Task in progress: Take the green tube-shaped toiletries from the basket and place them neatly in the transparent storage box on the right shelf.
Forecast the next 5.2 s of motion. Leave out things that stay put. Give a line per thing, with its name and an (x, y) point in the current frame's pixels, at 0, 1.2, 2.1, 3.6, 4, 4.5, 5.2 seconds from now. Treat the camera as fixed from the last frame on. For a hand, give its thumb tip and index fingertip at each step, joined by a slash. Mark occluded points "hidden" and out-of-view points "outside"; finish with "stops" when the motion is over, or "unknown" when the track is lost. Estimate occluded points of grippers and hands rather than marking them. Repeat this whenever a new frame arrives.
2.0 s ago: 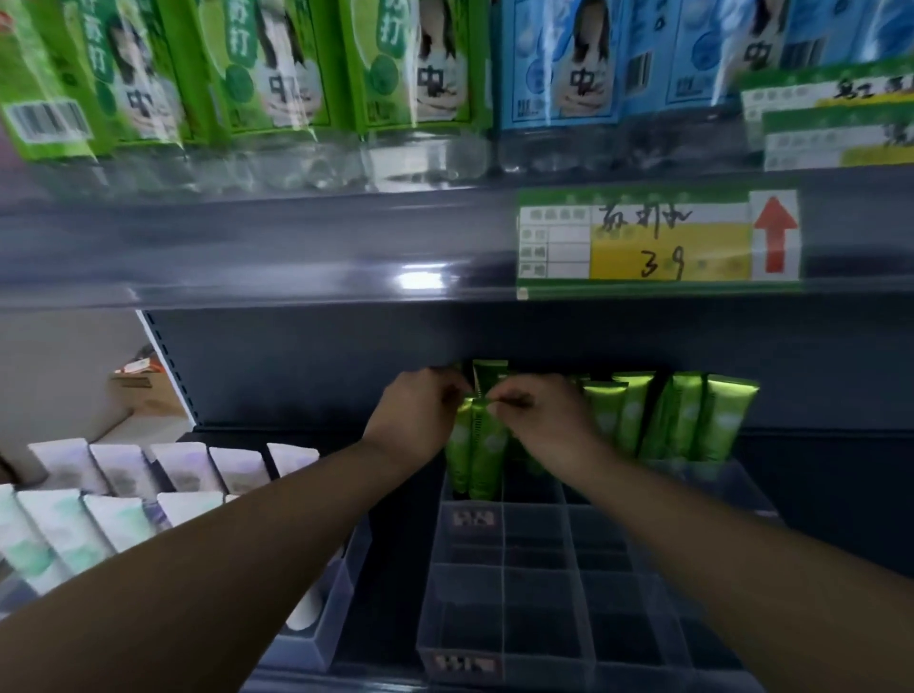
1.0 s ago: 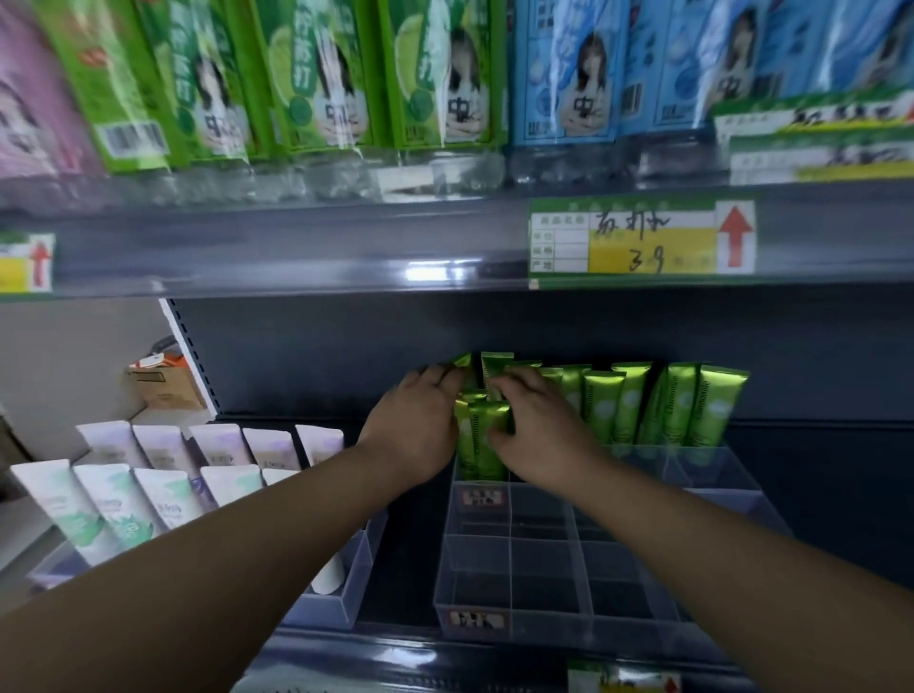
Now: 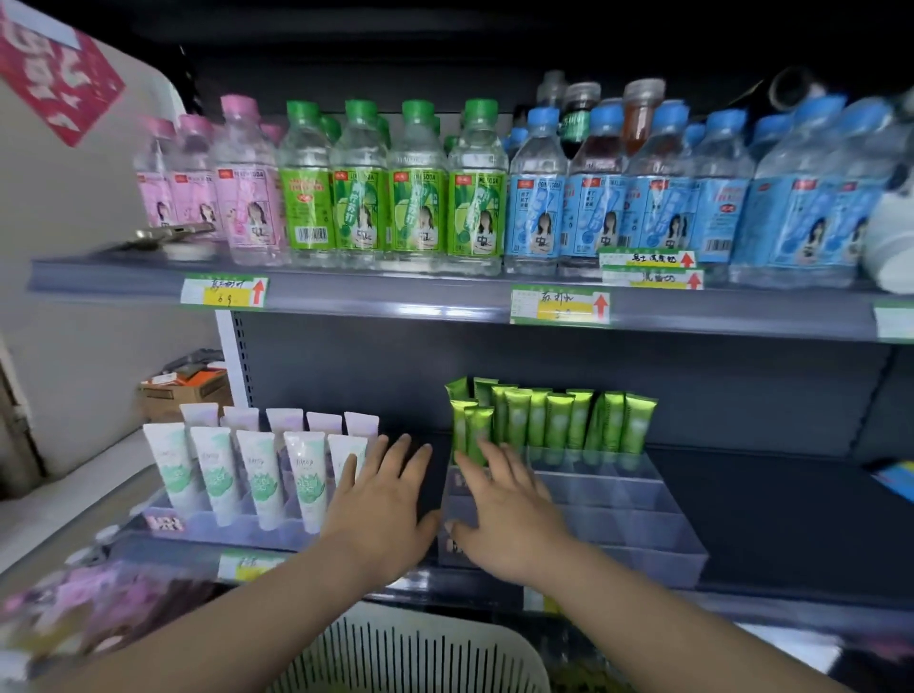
green tube with black cap: hidden hidden outside outside outside outside (510, 504)
green tube with black cap: hidden hidden outside outside outside outside (554, 511)
left hand: (440, 499)/(427, 429) outside/(367, 664) outside outside outside (446, 641)/(447, 636) (518, 459)/(516, 450)
right hand: (447, 514)/(456, 441) outside/(419, 678) outside outside outside (482, 660)/(476, 645) (549, 473)/(548, 464)

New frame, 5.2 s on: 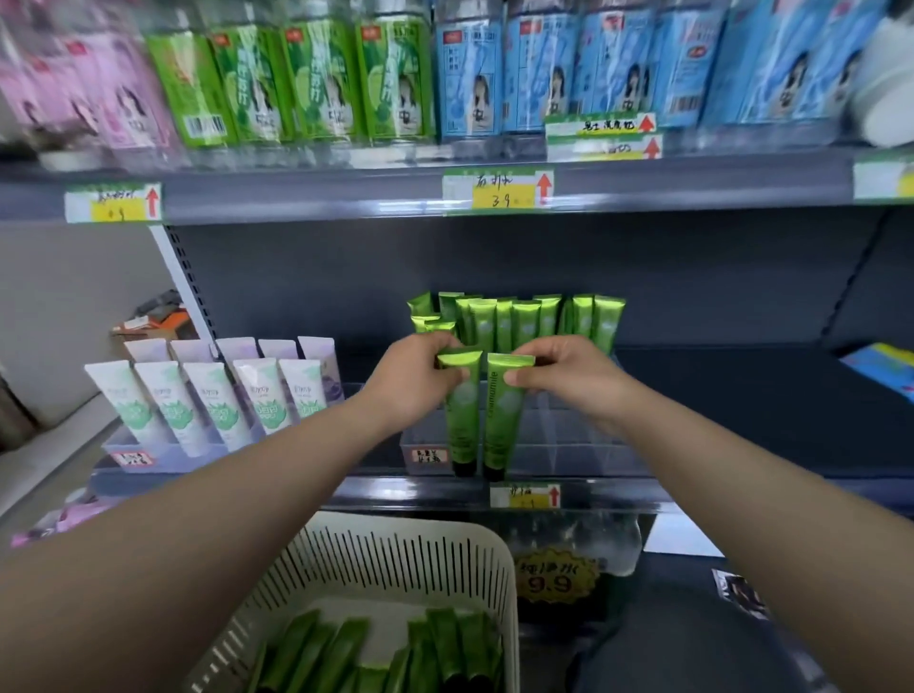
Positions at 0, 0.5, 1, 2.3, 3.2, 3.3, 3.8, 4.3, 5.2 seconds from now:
green tube with black cap: (461, 412) (466, 331) (471, 326) (467, 355) (470, 342) stops
green tube with black cap: (504, 414) (502, 341) (496, 330) (485, 353) (487, 340) stops
left hand: (469, 366)/(467, 358) (464, 296)/(466, 289) (470, 298)/(473, 293) (460, 319)/(468, 297) (435, 388)/(431, 315) (425, 409)/(421, 330) (374, 528)/(363, 435) (360, 602)/(349, 517) (346, 624)/(347, 605)
right hand: (500, 378)/(499, 369) (500, 310)/(503, 300) (497, 304)/(495, 298) (494, 327)/(489, 302) (435, 407)/(439, 325) (424, 426)/(428, 337) (382, 556)/(379, 450) (375, 646)/(374, 540) (395, 669)/(401, 645)

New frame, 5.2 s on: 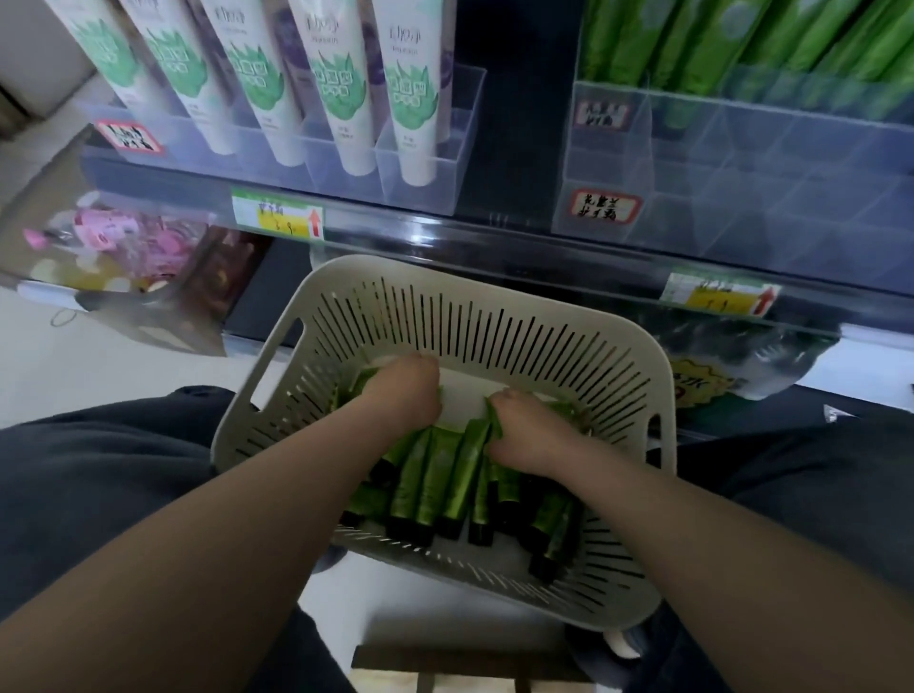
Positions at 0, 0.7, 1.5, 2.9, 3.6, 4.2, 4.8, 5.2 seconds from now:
green tube with black cap: (396, 450) (401, 450) (406, 450) (593, 323) outside outside (793, 17) (771, 41)
green tube with black cap: (464, 474) (464, 474) (465, 486) (652, 343) outside outside (841, 20) (808, 46)
left hand: (432, 394)/(428, 374) (435, 384)/(423, 379) (433, 393)/(423, 393) (608, 233)/(608, 241) outside outside outside outside
right hand: (485, 443)/(489, 421) (466, 440)/(469, 420) (468, 451)/(477, 429) (672, 293)/(671, 295) outside outside outside outside

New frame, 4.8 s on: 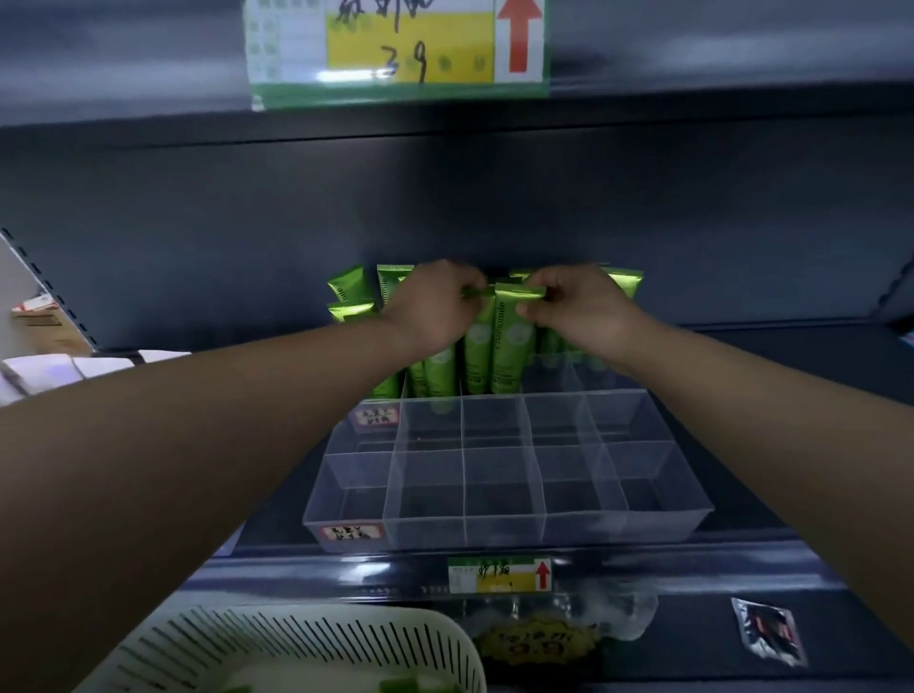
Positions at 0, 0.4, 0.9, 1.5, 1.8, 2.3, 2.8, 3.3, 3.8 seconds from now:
left hand: (482, 293)/(483, 286) (480, 298)/(484, 292) (469, 328)/(483, 272) (396, 436)/(385, 320) (304, 541)/(275, 392) outside/(161, 592) outside/(212, 658) outside outside
right hand: (513, 305)/(513, 289) (514, 314)/(506, 307) (508, 337)/(512, 276) (401, 425)/(419, 312) (299, 549)/(320, 403) outside/(222, 594) outside/(265, 679) outside outside

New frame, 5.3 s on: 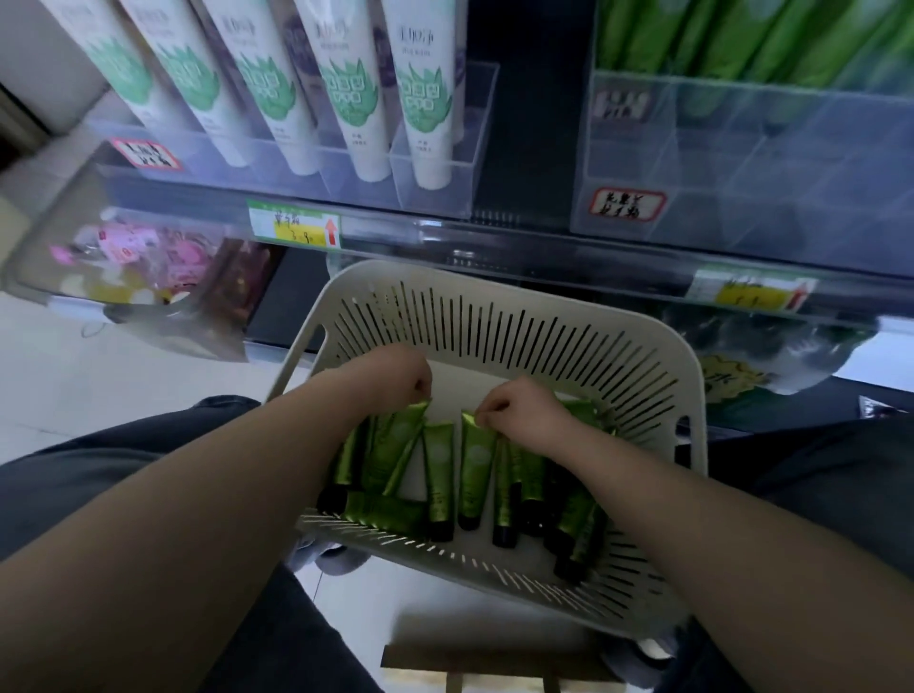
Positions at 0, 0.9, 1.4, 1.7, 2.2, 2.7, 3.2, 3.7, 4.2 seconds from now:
green tube with black cap: (396, 443) (545, 367) (782, 240) outside outside outside (892, 30) (903, 19) outside
green tube with black cap: (474, 469) (653, 400) outside outside outside outside outside outside outside
left hand: (427, 389)/(429, 389) (587, 286)/(596, 287) outside outside outside outside outside outside outside
right hand: (475, 413)/(470, 414) (664, 308)/(645, 312) outside outside outside outside outside outside outside

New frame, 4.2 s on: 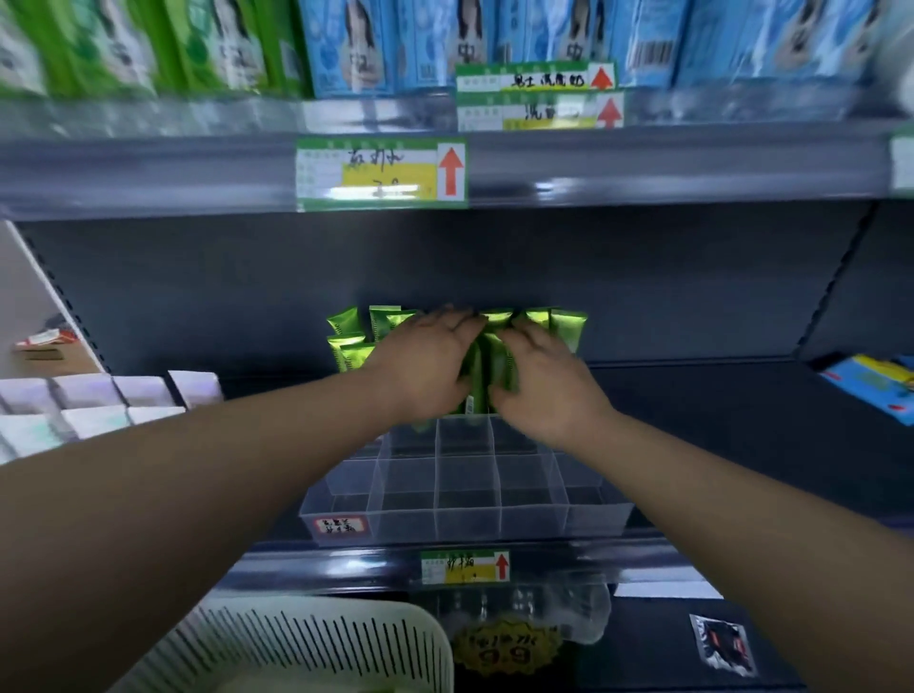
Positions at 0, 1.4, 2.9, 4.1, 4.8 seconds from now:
left hand: (468, 373)/(484, 308) outside/(161, 633) outside/(234, 684) outside outside
right hand: (487, 384)/(493, 322) outside/(200, 623) outside outside outside

